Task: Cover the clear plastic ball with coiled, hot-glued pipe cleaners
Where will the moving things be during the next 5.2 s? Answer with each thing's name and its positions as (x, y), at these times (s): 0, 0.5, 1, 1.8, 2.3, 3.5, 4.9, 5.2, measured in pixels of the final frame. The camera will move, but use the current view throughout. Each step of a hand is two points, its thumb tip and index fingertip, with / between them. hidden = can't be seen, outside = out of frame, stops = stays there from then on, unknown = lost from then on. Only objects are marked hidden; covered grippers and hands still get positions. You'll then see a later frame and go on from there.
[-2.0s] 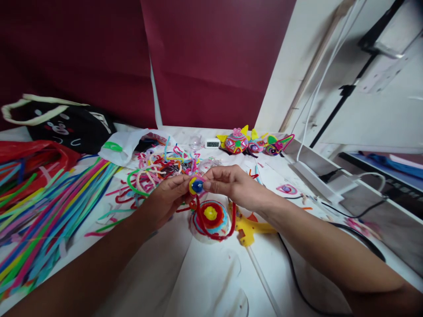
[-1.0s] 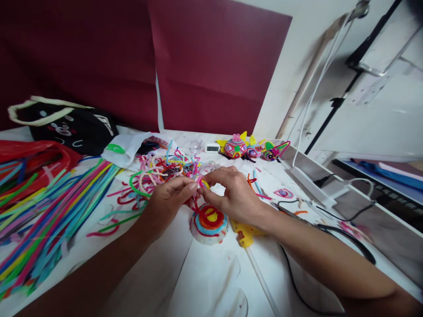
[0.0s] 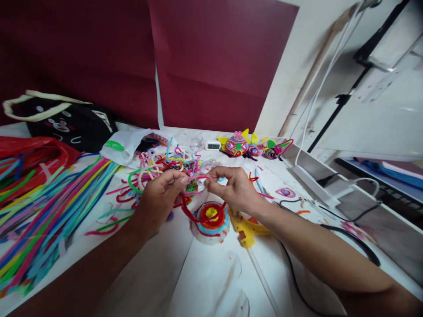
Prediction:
long red pipe cleaner: (189, 215) (174, 201) (165, 224) (168, 204) (172, 205) (188, 189) (190, 193) (198, 189)
small blue, yellow and pink coiled piece: (200, 179) (218, 168) (216, 174) hidden hidden hidden hidden (229, 173)
tangle of pink, orange and green pipe cleaners: (143, 180) (160, 181) (166, 183) (162, 180) (151, 180) (161, 188) (152, 191) (156, 193)
left hand: (190, 179)/(187, 186) (168, 169)/(161, 178) (166, 177)/(161, 171) (154, 169)/(151, 163) (150, 167)/(144, 167) (156, 176)/(161, 174) (181, 190)/(175, 188) (176, 188)/(175, 195)
right hand: (208, 183)/(211, 189) (216, 170)/(217, 175) (219, 176)/(217, 177) (194, 203)/(196, 201) (165, 204)/(168, 213) (202, 200)/(200, 211) (208, 204)/(212, 219) (222, 203)/(224, 215)

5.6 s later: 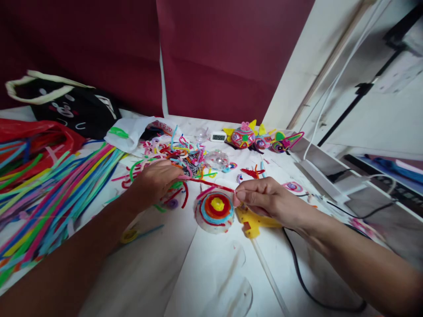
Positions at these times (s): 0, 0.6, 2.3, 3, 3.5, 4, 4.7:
long red pipe cleaner: (207, 182) (239, 159) (250, 254) (277, 201) (266, 314) (261, 244) (259, 168)
tangle of pink, orange and green pipe cleaners: (161, 180) (166, 178) (156, 173) stops
short curved red pipe cleaner: (186, 194) (201, 241) stops
small curled green pipe cleaner: (177, 186) (186, 233) stops
left hand: (181, 176)/(181, 184) (165, 162)/(167, 159) unknown
right hand: (235, 197)/(235, 207) (256, 182)/(251, 193) (280, 244)/(277, 262) (303, 222)/(305, 240) (286, 293)/(274, 292) (299, 251)/(284, 252) (269, 194)/(266, 199)

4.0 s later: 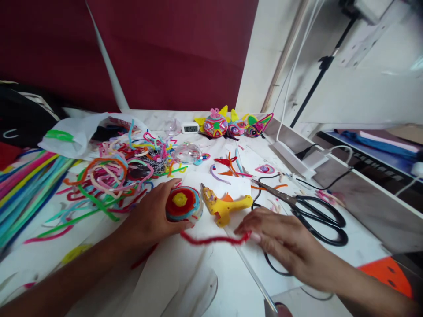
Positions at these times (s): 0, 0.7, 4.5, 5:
clear plastic ball with coiled pipe cleaners: (184, 205) (183, 203) (178, 198) (180, 200)
long red pipe cleaner: (215, 240) (213, 158) (357, 161) (194, 180)
left hand: (190, 221)/(180, 181) (189, 222)/(178, 177) (175, 210)/(166, 172) (180, 211)/(169, 175)
right hand: (251, 240)/(238, 243) (221, 186)/(224, 190) (246, 193)/(235, 196) (214, 196)/(224, 211)

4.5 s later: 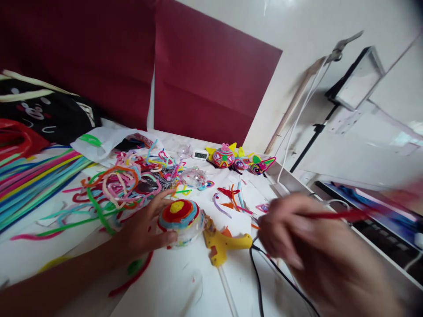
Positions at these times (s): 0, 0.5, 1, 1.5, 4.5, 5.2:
clear plastic ball with coiled pipe cleaners: (181, 220) (182, 223) (180, 225) (179, 228) (176, 230) (182, 219)
yellow hot glue gun: (221, 242) (221, 242) (221, 242) (221, 242) (218, 240) (236, 239)
long red pipe cleaner: (350, 214) (202, 205) (212, 213) (204, 231) (231, 218) (231, 218)
left hand: (178, 232)/(176, 192) (180, 235)/(177, 194) (177, 239)/(178, 197) (176, 255)/(184, 203) unknown
right hand: (258, 225)/(246, 227) (222, 224)/(226, 245) (220, 229)/(217, 241) (213, 248)/(220, 271) (230, 251)/(220, 237) (238, 269)/(230, 245)

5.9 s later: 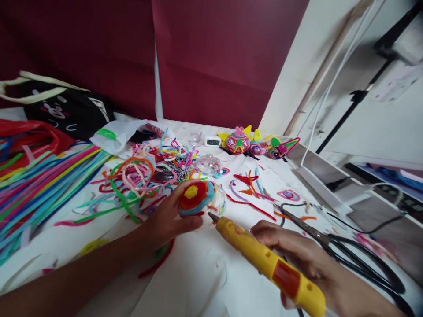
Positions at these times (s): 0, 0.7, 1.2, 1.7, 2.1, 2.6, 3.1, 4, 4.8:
clear plastic ball with coiled pipe cleaners: (202, 200) (201, 203) (202, 204) (202, 206) (201, 205) (201, 206) stops
left hand: (205, 219)/(201, 184) (207, 225)/(201, 185) (208, 226)/(201, 185) (209, 226)/(202, 185) (209, 226)/(202, 185) (208, 227)/(202, 186) (208, 229)/(203, 186) stops
right hand: (271, 297)/(253, 262) (267, 293)/(251, 267) (266, 290)/(258, 274) (269, 297)/(260, 274) (271, 297)/(262, 275) (269, 293)/(264, 278) (272, 297)/(264, 277) (271, 292)/(265, 277) (269, 291)/(266, 278)

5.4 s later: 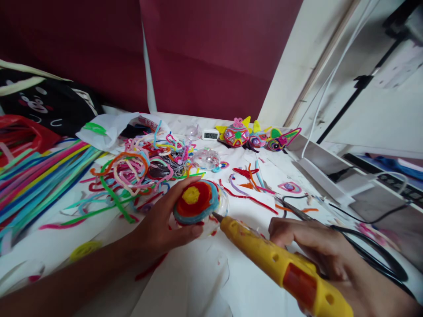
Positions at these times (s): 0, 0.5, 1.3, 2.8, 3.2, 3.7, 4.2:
clear plastic ball with coiled pipe cleaners: (200, 204) (199, 204) (175, 175) (188, 186) (189, 190) (194, 194) (194, 197)
yellow hot glue gun: (280, 263) (282, 257) (243, 247) (236, 251) stops
long red pipe cleaner: (250, 198) (250, 198) (250, 198) (250, 172) (215, 204) (208, 209) (205, 212)
left hand: (205, 229)/(199, 180) (202, 227)/(198, 179) (182, 180)/(172, 160) (196, 193)/(188, 169) (200, 201)/(190, 172) (203, 208)/(194, 174) (203, 211)/(195, 177)
right hand: (283, 287)/(280, 277) (287, 290)/(281, 270) (252, 261)/(246, 244) (246, 157)/(251, 158) (227, 202)/(230, 204) (217, 204)/(221, 207) (213, 206)/(219, 210)

